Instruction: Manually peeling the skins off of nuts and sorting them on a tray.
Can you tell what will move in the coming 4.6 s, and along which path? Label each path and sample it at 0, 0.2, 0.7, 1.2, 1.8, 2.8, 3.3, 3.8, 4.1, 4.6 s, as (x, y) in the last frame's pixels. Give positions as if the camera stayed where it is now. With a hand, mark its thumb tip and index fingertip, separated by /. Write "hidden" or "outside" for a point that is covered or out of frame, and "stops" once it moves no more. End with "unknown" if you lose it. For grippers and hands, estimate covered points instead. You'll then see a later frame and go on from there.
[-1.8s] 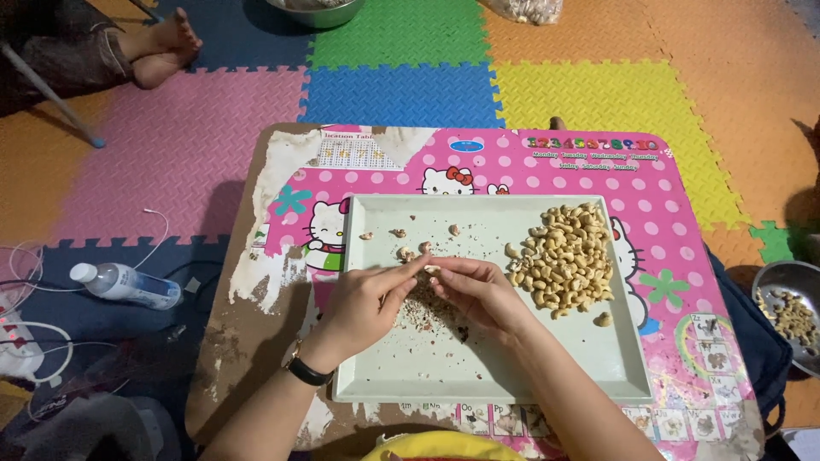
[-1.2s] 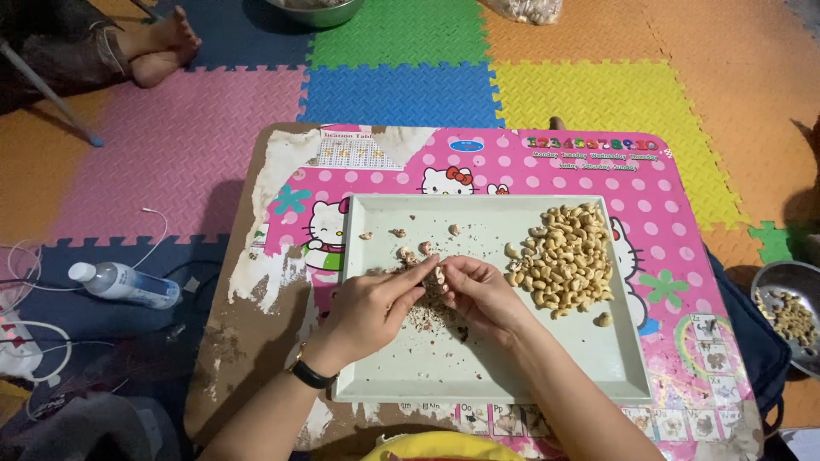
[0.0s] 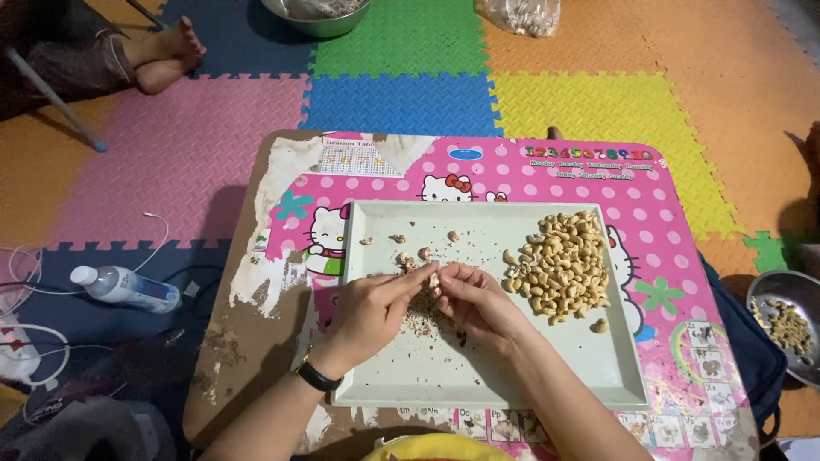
small dark-handled peeling knife: (415, 279) (415, 278) (418, 280) (421, 283) hidden (415, 285) (414, 286) (406, 273) (405, 278) (399, 281)
left hand: (409, 280)/(438, 262) (411, 283)/(428, 255) (415, 284)/(435, 261) (414, 285)/(436, 264) (404, 281)/(432, 263) (406, 279)/(431, 267) (407, 291)/(427, 275) (402, 277)/(408, 291) (408, 280)/(405, 276) (410, 281)/(390, 300)

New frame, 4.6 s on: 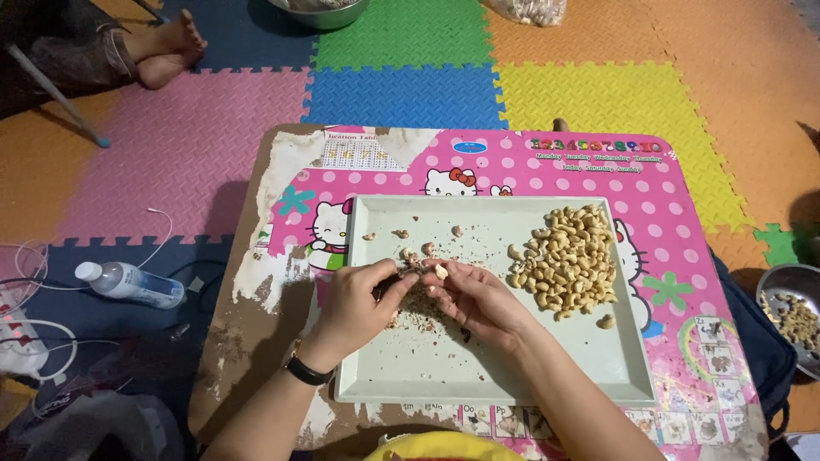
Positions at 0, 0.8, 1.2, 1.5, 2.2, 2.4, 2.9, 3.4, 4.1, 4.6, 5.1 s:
small dark-handled peeling knife: (400, 274) (361, 238) (377, 258) (387, 284) (416, 276) (424, 282) hidden hidden (422, 284) stops
cashew nut: hidden hidden hidden (418, 275) (442, 268) stops
left hand: (411, 274)/(391, 293) (368, 246)/(370, 236) (378, 270)/(378, 265) (413, 285)/(413, 280) (410, 278)/(432, 258) (420, 281)/(444, 257) (418, 282)/(444, 265) (409, 285)/(444, 265) (417, 288)/(441, 267) stops
right hand: (454, 266)/(431, 263) (480, 283)/(467, 263) (566, 266)/(568, 244) (439, 298)/(434, 273) (450, 274)/(443, 261) (454, 275)/(447, 263) (454, 274)/(445, 269) (454, 274)/(446, 271) (452, 277)/(445, 267) (448, 278)/(445, 272) (448, 278)/(444, 264)

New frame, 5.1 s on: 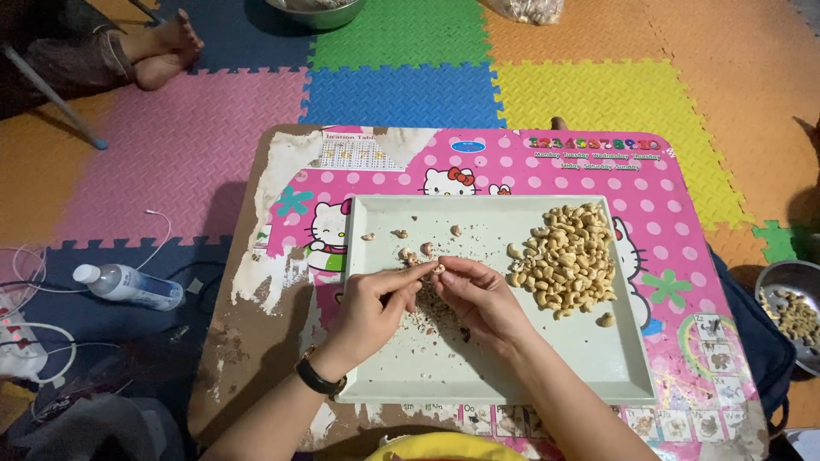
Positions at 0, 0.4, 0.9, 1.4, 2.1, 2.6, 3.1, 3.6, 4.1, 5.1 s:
left hand: (414, 285)/(435, 266) (420, 289)/(441, 262) (413, 281)/(437, 261) (412, 278)/(435, 257) (405, 274)/(418, 256) (422, 286)/(442, 261) (416, 286)/(441, 263) (410, 280)/(437, 254) stops

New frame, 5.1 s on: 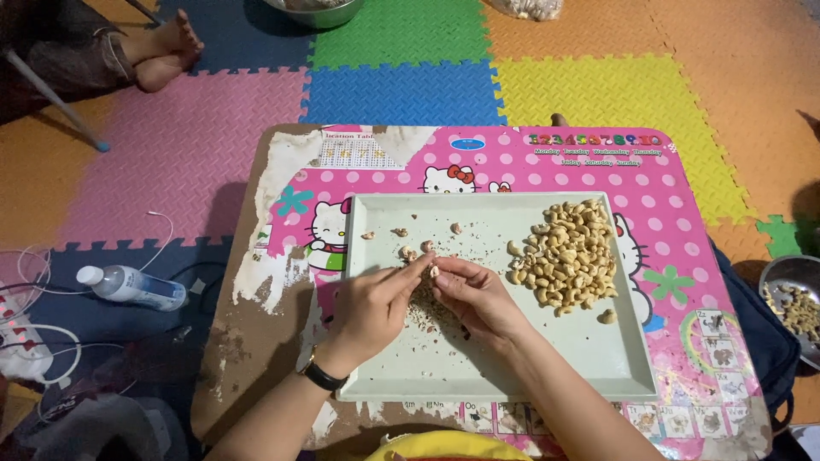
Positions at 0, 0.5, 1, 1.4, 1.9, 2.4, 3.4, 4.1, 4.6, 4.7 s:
small dark-handled peeling knife: hidden (423, 281) (423, 280) (422, 280) (422, 279) (401, 272) (360, 258) (367, 232) (383, 271) (387, 271)
left hand: (413, 276)/(435, 254) (420, 285)/(440, 260) (418, 284)/(442, 261) (416, 282)/(443, 260) (416, 281)/(440, 255) (408, 273)/(436, 254) (387, 254)/(366, 272) (367, 237)/(367, 222) (385, 287)/(384, 284) (389, 288)/(387, 286)
right hand: (441, 278)/(437, 263) (445, 279)/(442, 264) (445, 278)/(444, 270) (445, 276)/(445, 270) (448, 273)/(437, 263) (447, 277)/(439, 265) (424, 295)/(421, 284) (559, 258)/(555, 236) (456, 288)/(440, 269) (451, 292)/(434, 275)

